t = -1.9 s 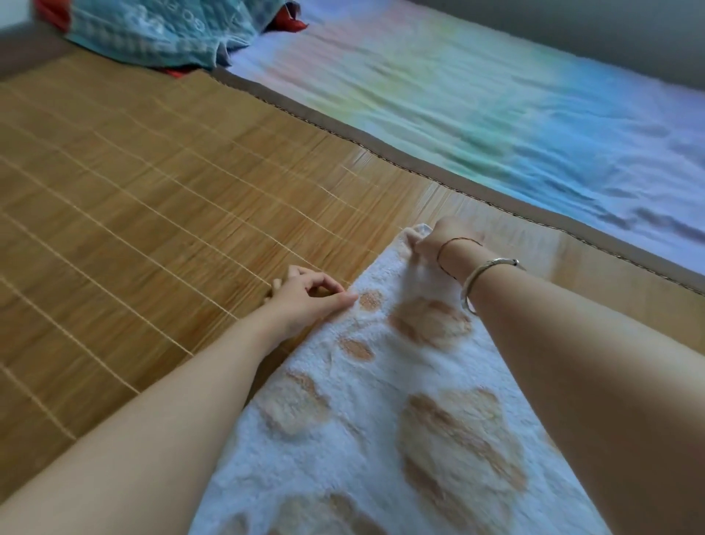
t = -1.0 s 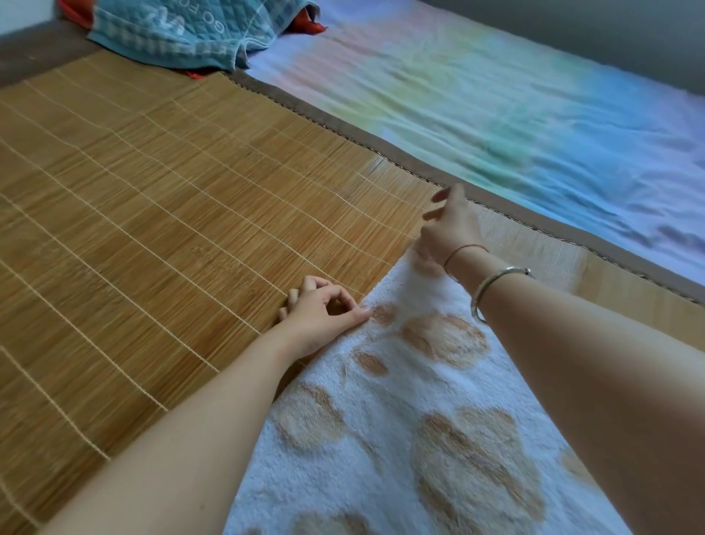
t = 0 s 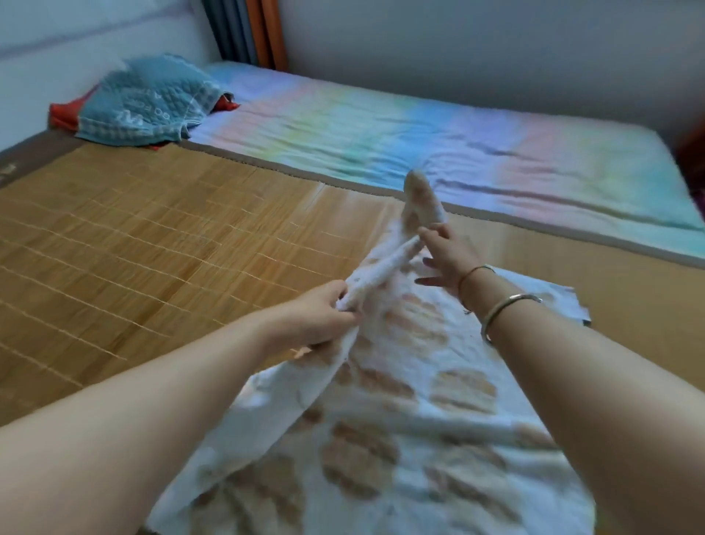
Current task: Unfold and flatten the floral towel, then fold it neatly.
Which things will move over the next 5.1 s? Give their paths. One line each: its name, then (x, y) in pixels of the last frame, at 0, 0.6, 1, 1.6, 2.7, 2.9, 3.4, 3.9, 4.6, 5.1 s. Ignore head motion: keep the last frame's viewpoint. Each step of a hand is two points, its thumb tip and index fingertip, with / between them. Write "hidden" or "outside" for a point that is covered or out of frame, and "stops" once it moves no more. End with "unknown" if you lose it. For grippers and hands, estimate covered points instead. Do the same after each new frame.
white towel with tan floral pattern: (397, 397) (478, 475) (474, 519) (459, 519) (389, 519) (327, 505) (271, 460) (290, 461) outside outside
left hand: (362, 316)/(354, 312) outside/(468, 518) outside outside outside/(250, 527) (166, 521)/(182, 481) outside/(192, 506) outside/(194, 518) (119, 507)/(133, 453) outside/(317, 499)
right hand: (420, 232)/(419, 227) (604, 493)/(610, 469) outside outside outside outside outside/(297, 517) (380, 533)/(367, 502) (370, 503)/(363, 458) outside

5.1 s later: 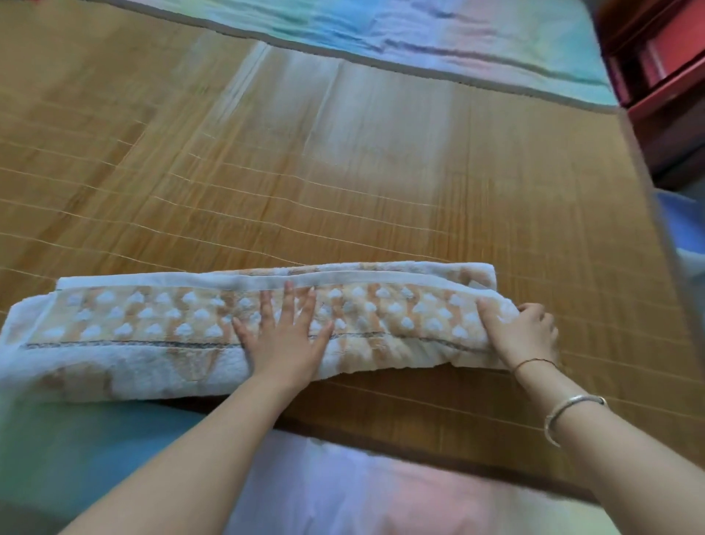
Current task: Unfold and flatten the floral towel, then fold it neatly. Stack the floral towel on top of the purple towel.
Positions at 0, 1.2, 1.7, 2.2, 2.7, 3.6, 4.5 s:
white towel with tan floral pattern: (275, 329) (439, 362) (333, 333) (317, 360) outside hidden hidden
left hand: (330, 320)/(311, 284) (493, 297)/(540, 339) (211, 262)/(221, 308) (259, 344)/(254, 358) unknown
right hand: (481, 298)/(518, 310) (575, 266)/(575, 286) (238, 292)/(232, 305) (304, 339)/(324, 294) outside unknown

